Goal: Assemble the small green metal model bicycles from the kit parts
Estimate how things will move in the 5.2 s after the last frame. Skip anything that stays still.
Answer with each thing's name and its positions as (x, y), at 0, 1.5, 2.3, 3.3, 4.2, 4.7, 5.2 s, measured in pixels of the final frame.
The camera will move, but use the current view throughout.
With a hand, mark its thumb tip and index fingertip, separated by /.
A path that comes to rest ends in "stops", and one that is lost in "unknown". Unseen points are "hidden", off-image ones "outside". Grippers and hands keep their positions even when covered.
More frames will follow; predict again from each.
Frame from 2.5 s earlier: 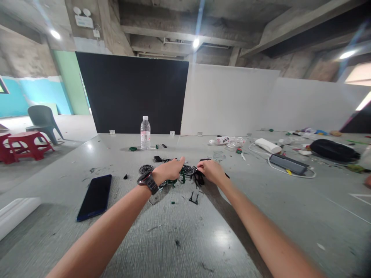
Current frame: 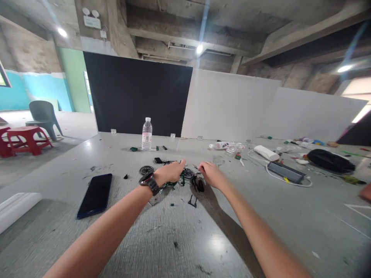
right hand: (200, 167)/(198, 170) (197, 171)/(195, 172) (182, 188)/(179, 191) (182, 188)/(178, 192) unknown

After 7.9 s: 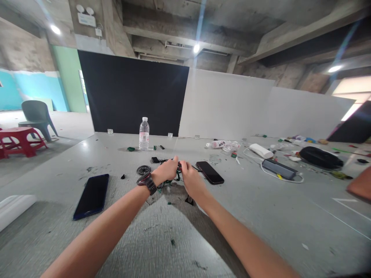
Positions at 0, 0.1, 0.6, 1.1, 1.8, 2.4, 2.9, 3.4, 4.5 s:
left hand: (172, 170)/(177, 166) (172, 170)/(177, 166) (172, 170)/(177, 166) (170, 171)/(176, 165) (173, 175)/(176, 166) (176, 178)/(174, 169) stops
right hand: (187, 174)/(180, 167) (186, 174)/(178, 167) (186, 176)/(179, 169) (186, 164)/(185, 165) (185, 164)/(182, 164) (181, 164)/(179, 165) stops

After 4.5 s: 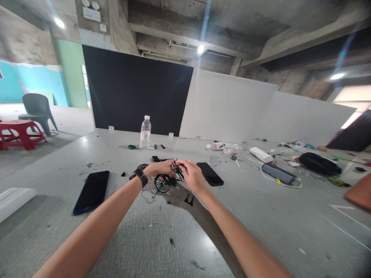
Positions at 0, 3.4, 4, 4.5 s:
green model bicycle: (171, 178) (171, 178) (172, 177) (183, 162)
left hand: (177, 177)/(182, 169) (178, 177)/(179, 170) (180, 177)/(179, 169) (185, 161)/(184, 162)
right hand: (180, 166)/(175, 163) (180, 167)/(174, 166) (178, 166)/(178, 167) (194, 159)/(192, 157)

